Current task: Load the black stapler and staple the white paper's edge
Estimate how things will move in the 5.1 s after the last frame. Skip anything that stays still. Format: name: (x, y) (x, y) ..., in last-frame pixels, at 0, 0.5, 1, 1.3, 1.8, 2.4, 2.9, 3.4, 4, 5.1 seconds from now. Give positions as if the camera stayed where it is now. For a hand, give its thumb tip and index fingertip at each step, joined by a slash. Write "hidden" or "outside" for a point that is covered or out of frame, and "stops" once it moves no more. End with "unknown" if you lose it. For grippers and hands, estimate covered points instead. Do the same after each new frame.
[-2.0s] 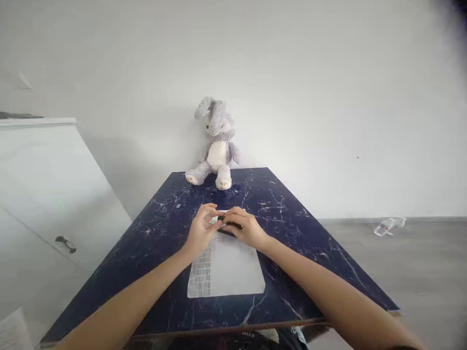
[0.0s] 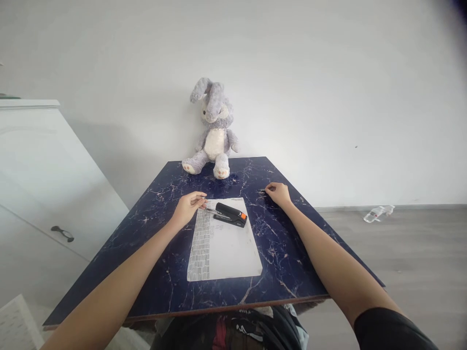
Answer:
black stapler: (231, 215) (231, 215) (231, 215) (231, 215) (230, 213) (228, 216) (228, 216) (251, 196) (244, 204) (238, 205)
white paper: (223, 241) (223, 241) (223, 241) (223, 241) (223, 241) (223, 241) (225, 243) (222, 245) (213, 260) (222, 264)
small silver staple strip: (206, 199) (212, 207) (212, 208) (209, 208) hidden hidden hidden hidden hidden hidden
left hand: (207, 200)/(207, 197) (215, 210)/(216, 210) (214, 212)/(217, 210) (208, 211)/(212, 208) (207, 212)/(209, 215) (215, 215)/(215, 211) (204, 207)/(211, 202) (209, 212)/(217, 205) (215, 224)/(232, 215) (225, 228)/(241, 221)
right hand: (268, 190)/(266, 191) (267, 190)/(265, 192) (266, 191)/(264, 192) (264, 188)/(261, 190) (227, 214)/(226, 210) (222, 214)/(222, 215) (224, 221)/(226, 217) (252, 199)/(249, 191) (239, 208)/(236, 204) (233, 199)/(238, 208)

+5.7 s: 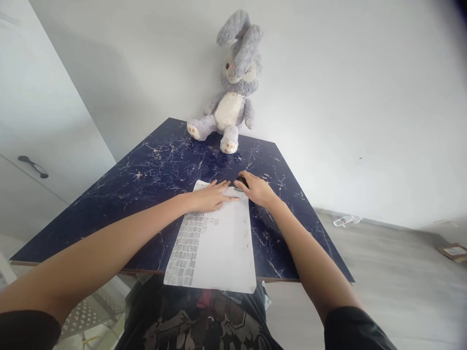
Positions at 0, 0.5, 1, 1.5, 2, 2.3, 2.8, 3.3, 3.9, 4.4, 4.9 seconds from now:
black stapler: (243, 183) (255, 173) (211, 203) (273, 208) (276, 212) (276, 212) (182, 190) (172, 189) (211, 196) (226, 198) (222, 194)
white paper: (215, 236) (215, 233) (219, 228) (279, 229) (279, 229) (272, 227) (175, 211) (168, 209) (207, 213) (222, 215) (224, 214)
left hand: (222, 202)/(239, 199) (221, 191)/(226, 179) (203, 171)/(210, 168) (206, 175)/(211, 172) (201, 169)/(206, 169) (176, 149)/(179, 149) (141, 145)/(141, 143) unknown
right hand: (235, 183)/(237, 180) (251, 173)/(256, 171) (209, 208)/(212, 202) (268, 212)/(272, 209) (264, 183)/(263, 172) (254, 182)/(254, 171) (180, 165)/(185, 156) (169, 168)/(161, 160) (207, 181)/(196, 176) (226, 181)/(220, 183) (224, 206)/(218, 189)

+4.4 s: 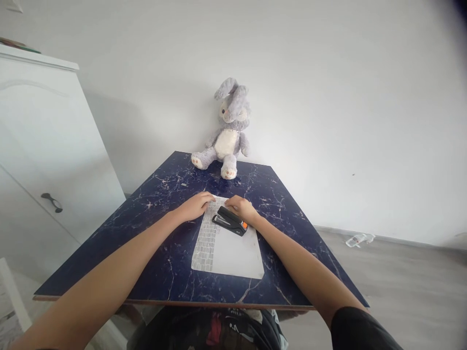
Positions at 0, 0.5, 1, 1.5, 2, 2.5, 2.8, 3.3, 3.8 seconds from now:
black stapler: (231, 222) (227, 219) (239, 216) (239, 216) (239, 217) (239, 211) (239, 202) (246, 201) (242, 210)
left hand: (207, 203)/(216, 203) (211, 210)/(215, 209) (221, 206)/(227, 203) (227, 218)/(230, 214) (227, 217)/(228, 216) (219, 194)/(226, 195) (218, 196)/(224, 198) (214, 195)/(217, 192) (232, 203)/(228, 201)
right hand: (229, 206)/(224, 208) (229, 230)/(223, 214) (240, 207)/(234, 206) (250, 221)/(239, 213) (250, 221)/(240, 213) (236, 215)/(233, 208) (245, 207)/(234, 201) (245, 206)/(241, 198) (232, 214)/(233, 204)

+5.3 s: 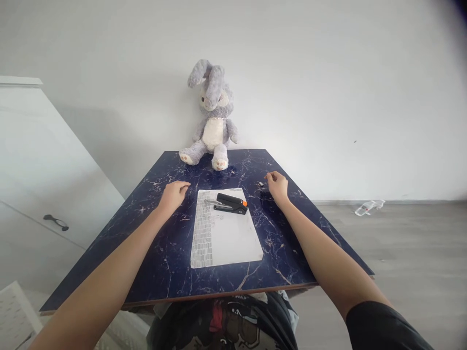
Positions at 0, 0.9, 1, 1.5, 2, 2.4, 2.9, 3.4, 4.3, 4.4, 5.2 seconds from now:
black stapler: (231, 203) (231, 203) (231, 203) (231, 203) (231, 203) (231, 203) (231, 203) (231, 203) (226, 203) (225, 203) (248, 190)
white paper: (225, 228) (225, 228) (225, 228) (225, 228) (225, 228) (225, 228) (225, 228) (225, 228) (225, 228) (225, 228) (208, 252)
left hand: (187, 187)/(191, 186) (213, 201)/(213, 202) (212, 201)/(214, 203) (212, 202)/(212, 204) (201, 187)/(204, 185) (205, 191)/(204, 186) (211, 202)/(215, 201) (211, 203)/(214, 201) (215, 203)/(218, 200) (215, 202)/(218, 199) (219, 212)/(227, 202)
right hand: (269, 174)/(266, 178) (260, 177)/(259, 184) (260, 178)/(259, 184) (259, 179)/(258, 185) (258, 179)/(257, 186) (257, 180)/(256, 186) (256, 181)/(255, 187) (255, 181)/(255, 187) (222, 204)/(223, 201) (222, 208)/(223, 201) (246, 193)/(244, 188)

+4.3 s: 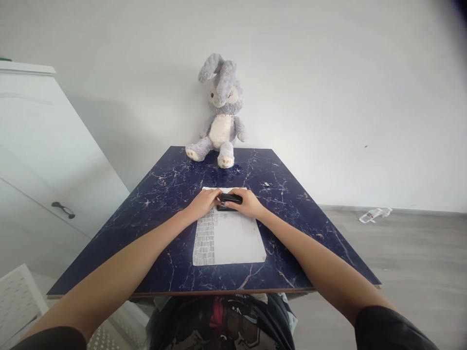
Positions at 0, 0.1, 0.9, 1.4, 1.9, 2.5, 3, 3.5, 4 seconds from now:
black stapler: (231, 201) (230, 201) (253, 190) (246, 193) (248, 194) (241, 196) (236, 196) (238, 196) (260, 182)
white paper: (228, 227) (228, 227) (210, 249) (212, 251) (212, 252) (214, 254) (214, 255) (215, 255) (213, 253)
left hand: (220, 200)/(223, 198) (219, 200)/(222, 197) (223, 210)/(231, 201) (223, 210)/(231, 201) (221, 205)/(230, 201) (224, 206)/(229, 202) (225, 206)/(228, 202) (224, 207)/(226, 205) (218, 220)/(225, 207)
right hand: (227, 202)/(228, 199) (227, 206)/(228, 199) (251, 192)/(249, 187) (244, 196)/(241, 190) (244, 198)/(240, 191) (233, 198)/(234, 196) (233, 192)/(236, 199) (231, 199)/(234, 195) (253, 182)/(260, 183)

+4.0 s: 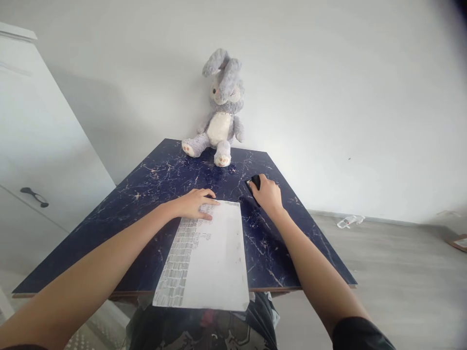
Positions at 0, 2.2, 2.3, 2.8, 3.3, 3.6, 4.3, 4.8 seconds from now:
black stapler: (256, 184) (182, 204) (190, 206) (236, 211) (229, 205) (230, 202) (224, 197) (224, 187)
white paper: (205, 252) (165, 237) (172, 235) (226, 238) (228, 240) (223, 237) stops
right hand: (250, 184)/(256, 185) (175, 187)/(170, 175) (186, 189)/(179, 178) (223, 194)/(218, 184) (231, 212)/(230, 206) (236, 204)/(226, 195) (227, 202)/(221, 197) (231, 193)/(224, 189)

